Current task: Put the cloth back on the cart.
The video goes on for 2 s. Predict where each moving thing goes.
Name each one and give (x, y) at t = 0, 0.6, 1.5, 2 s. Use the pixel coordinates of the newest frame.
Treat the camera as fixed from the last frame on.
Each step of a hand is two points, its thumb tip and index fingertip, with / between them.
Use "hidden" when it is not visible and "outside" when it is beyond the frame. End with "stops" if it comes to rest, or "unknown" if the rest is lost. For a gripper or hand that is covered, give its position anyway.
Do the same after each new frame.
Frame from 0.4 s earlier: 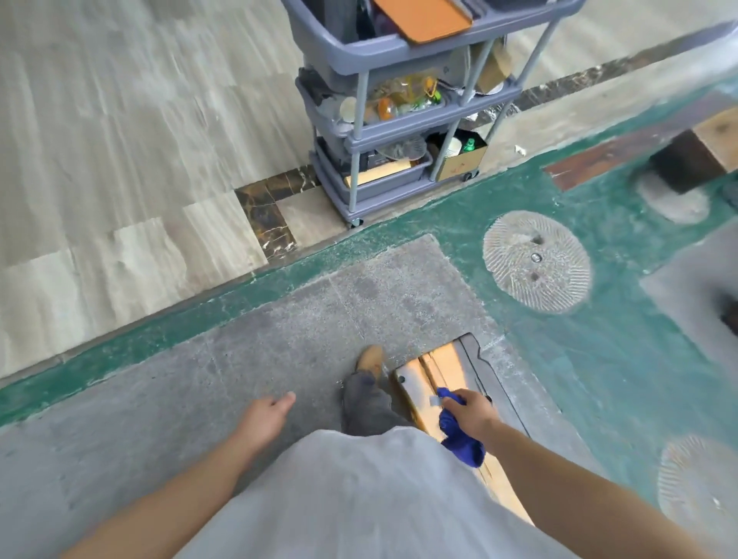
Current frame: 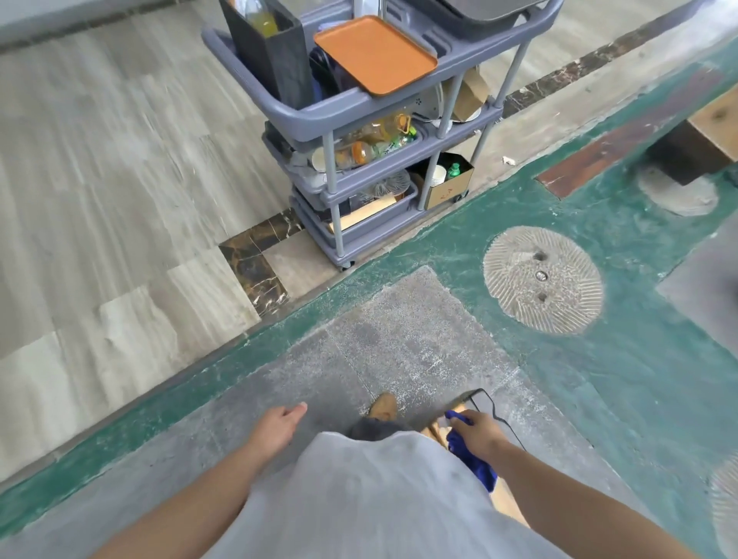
dark blue cloth with white tag: (468, 453) (416, 289) (420, 65) (365, 44)
left hand: (304, 405)/(296, 427) (276, 319)/(272, 338) (357, 69)/(352, 87) (353, 88)/(333, 92)
right hand: (454, 424)/(454, 432) (403, 265)/(406, 276) (418, 56)/(412, 55) (366, 45)/(361, 50)

